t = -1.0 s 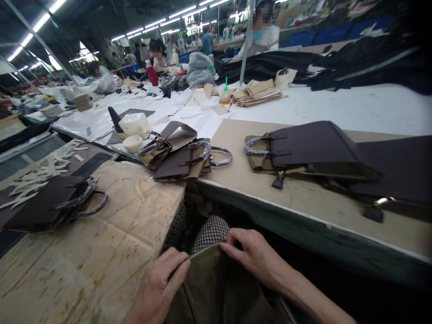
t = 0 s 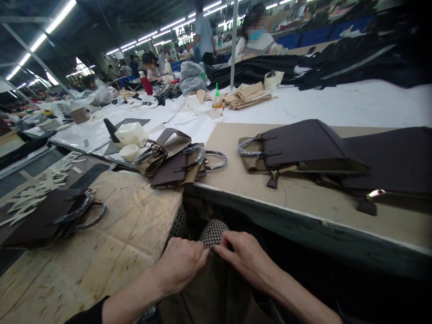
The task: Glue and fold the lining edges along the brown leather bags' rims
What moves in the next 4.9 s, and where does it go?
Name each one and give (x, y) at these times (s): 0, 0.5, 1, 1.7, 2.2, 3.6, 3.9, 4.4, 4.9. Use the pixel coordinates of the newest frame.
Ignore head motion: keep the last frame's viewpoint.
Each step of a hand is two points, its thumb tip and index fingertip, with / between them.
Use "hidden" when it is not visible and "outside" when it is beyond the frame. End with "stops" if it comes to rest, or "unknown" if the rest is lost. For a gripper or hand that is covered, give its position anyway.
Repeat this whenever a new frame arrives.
brown leather handbag with olive lining: (211, 293) (207, 299) (212, 306) (221, 285) (231, 287) (242, 292) (245, 296) (239, 298) (235, 291)
left hand: (206, 251)/(198, 259) (198, 264)/(202, 266) (173, 275)/(170, 291) (219, 256)/(224, 252) (224, 256)/(231, 253) (239, 258)/(243, 257) (245, 260)/(250, 265) (242, 261)/(244, 265) (233, 257)/(237, 255)
right hand: (217, 245)/(226, 254) (217, 246)/(226, 255) (216, 247)/(225, 256) (236, 264)/(236, 262) (247, 253)/(254, 265) (260, 269)/(257, 265) (256, 268)/(250, 259) (244, 264)/(247, 263) (248, 255)/(247, 257)

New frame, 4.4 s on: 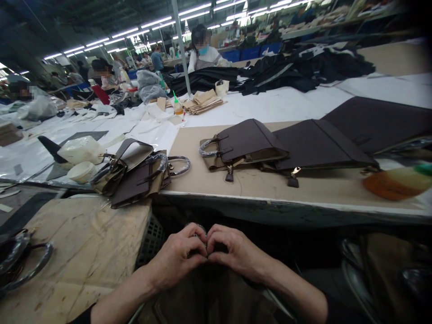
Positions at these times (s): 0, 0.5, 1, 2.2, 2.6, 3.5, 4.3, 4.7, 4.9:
brown leather handbag with olive lining: (206, 297) (203, 292) (205, 288) (205, 312) outside outside outside outside outside
left hand: (206, 259)/(207, 262) (200, 257)/(204, 254) (201, 257)/(205, 254) (212, 275)/(213, 268) outside/(188, 317) (203, 319)/(200, 304) outside/(198, 308) outside/(190, 316) outside/(189, 317)
right hand: (210, 260)/(211, 259) (213, 251)/(211, 253) (215, 250)/(213, 252) outside/(259, 287) outside/(260, 304) outside/(244, 306) outside outside outside

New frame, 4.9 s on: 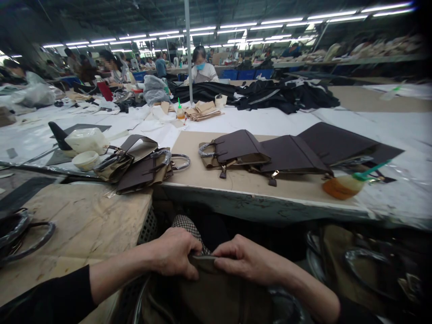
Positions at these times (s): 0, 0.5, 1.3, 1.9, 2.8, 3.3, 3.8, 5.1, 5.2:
brown leather handbag with olive lining: (206, 294) (205, 299) (211, 301) (217, 306) (212, 288) (211, 286) (209, 283) (220, 287) (223, 288)
left hand: (195, 280)/(190, 267) (207, 262)/(192, 272) (210, 266)/(211, 264) (215, 266)/(208, 272) (193, 249)/(196, 253) (195, 248)/(197, 253) (196, 248)/(196, 252) (204, 254)/(199, 259) (204, 255)/(198, 260)
right hand: (217, 266)/(215, 277) (217, 267)/(222, 280) (228, 277)/(217, 269) (222, 267)/(218, 276) (224, 261)/(223, 264) (221, 254)/(222, 259) (221, 251)/(219, 259) (263, 265)/(244, 250) (267, 284)/(249, 247)

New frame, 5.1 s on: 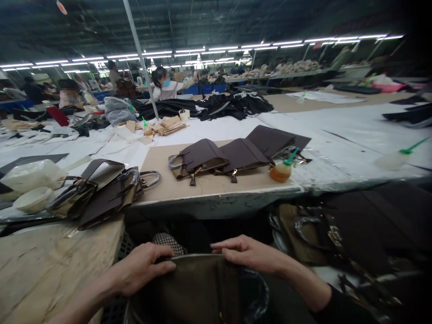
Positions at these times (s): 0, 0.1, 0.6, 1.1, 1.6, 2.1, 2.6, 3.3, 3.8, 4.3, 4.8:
brown leather handbag with olive lining: (190, 291) (194, 291) (204, 297) (204, 297) (199, 296) (198, 300) (200, 299) (200, 300) (204, 308) (200, 303) (188, 303)
left hand: (174, 264)/(171, 272) (175, 265)/(171, 272) (210, 277)/(216, 269) (209, 278)/(219, 274) (206, 276)/(212, 273) (205, 277)/(210, 276) (209, 277)/(215, 276) (215, 274)/(219, 276) (212, 275)/(211, 279) (185, 280)/(201, 277) (178, 277)/(192, 258)
right hand: (222, 255)/(211, 248) (228, 271)/(215, 244) (232, 276)/(226, 269) (231, 278)/(229, 276) (232, 271)/(222, 261) (225, 267)/(223, 273) (226, 269)/(231, 278) (223, 266)/(235, 261) (221, 272)/(233, 262) (224, 271)/(223, 261) (205, 274)/(201, 274)

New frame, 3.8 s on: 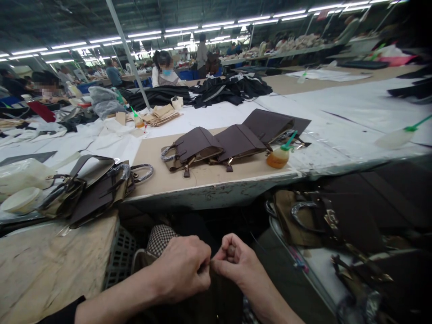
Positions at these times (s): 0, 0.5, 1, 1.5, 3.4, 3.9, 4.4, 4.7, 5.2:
brown leather handbag with olive lining: (196, 302) (190, 297) (179, 298) (167, 292) (197, 272) (190, 295) (182, 279) (148, 307) outside
left hand: (204, 268)/(204, 272) (175, 276)/(192, 271) (168, 273)/(183, 253) (140, 265)/(145, 265) outside/(156, 311) outside/(177, 321) outside/(143, 311) outside/(113, 312) outside
right hand: (214, 264)/(226, 253) (216, 264)/(216, 253) (196, 268)/(193, 267) (179, 263)/(186, 273) (199, 272)/(195, 264) unknown

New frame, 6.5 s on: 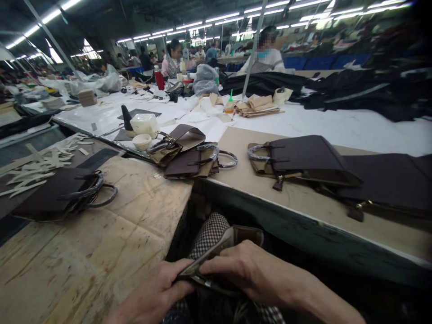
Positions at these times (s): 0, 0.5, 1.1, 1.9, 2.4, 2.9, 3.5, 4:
brown leather handbag with olive lining: (216, 283) (217, 281) (218, 275) (220, 270) (221, 272) (220, 281) (222, 279) (225, 273)
left hand: (196, 283)/(211, 275) (194, 276)/(202, 278) (190, 276)/(202, 252) (204, 265)/(206, 259) (202, 264)/(204, 264) (204, 266)/(204, 265) (201, 263)/(198, 274) (210, 255)/(207, 264)
right hand: (227, 275)/(204, 279) (229, 264)/(240, 271) (234, 259)/(233, 260) (231, 236)/(230, 241) (227, 237)/(228, 239) (223, 236)/(225, 238) (224, 239)/(227, 241) (223, 242)/(226, 244)

